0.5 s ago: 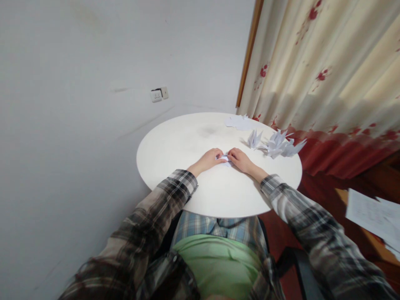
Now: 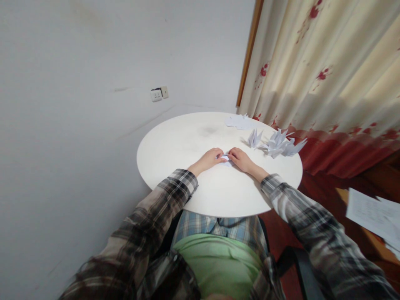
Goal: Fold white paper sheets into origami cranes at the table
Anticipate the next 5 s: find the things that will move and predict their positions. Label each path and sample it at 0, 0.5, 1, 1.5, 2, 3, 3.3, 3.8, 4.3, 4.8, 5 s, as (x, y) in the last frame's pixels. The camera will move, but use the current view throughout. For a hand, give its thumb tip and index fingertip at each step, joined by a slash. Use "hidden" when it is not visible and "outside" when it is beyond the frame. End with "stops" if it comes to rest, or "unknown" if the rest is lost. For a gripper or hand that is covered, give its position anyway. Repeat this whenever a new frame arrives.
left hand: (227, 161)/(220, 160) (227, 159)/(221, 160) (227, 159)/(221, 159) (227, 157)/(227, 156) stops

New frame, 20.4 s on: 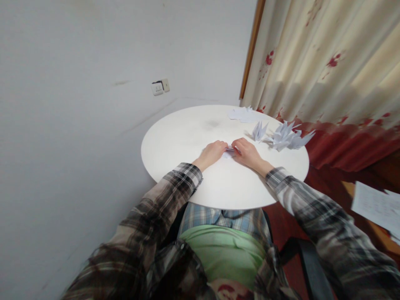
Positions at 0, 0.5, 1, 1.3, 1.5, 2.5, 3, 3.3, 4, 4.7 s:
partly folded white paper: (228, 152) (229, 136) (233, 142) (232, 142) (229, 139) (235, 145) (233, 148) (228, 149) stops
left hand: (225, 149)/(226, 150) (220, 139)/(223, 135) (222, 146)/(226, 145) (222, 146)/(226, 146) (222, 145)/(224, 148) (223, 150)/(233, 138) (223, 150)/(230, 146) (226, 152)/(228, 147) (228, 152)/(227, 143) (228, 152)/(231, 145)
right hand: (236, 150)/(232, 151) (234, 155)/(231, 154) (234, 153)/(233, 153) (234, 153)/(234, 154) (233, 153)/(232, 152) (234, 151)/(232, 137) (232, 154)/(230, 147) (229, 157)/(229, 148) (234, 149)/(228, 147) (235, 150)/(227, 150)

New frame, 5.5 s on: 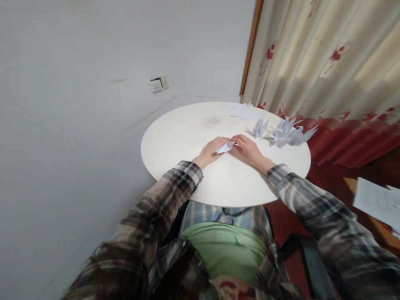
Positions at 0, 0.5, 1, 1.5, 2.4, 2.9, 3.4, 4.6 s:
right hand: (234, 146)/(228, 143) (233, 146)/(234, 141) (235, 148)/(235, 148) (235, 149)/(233, 147) stops

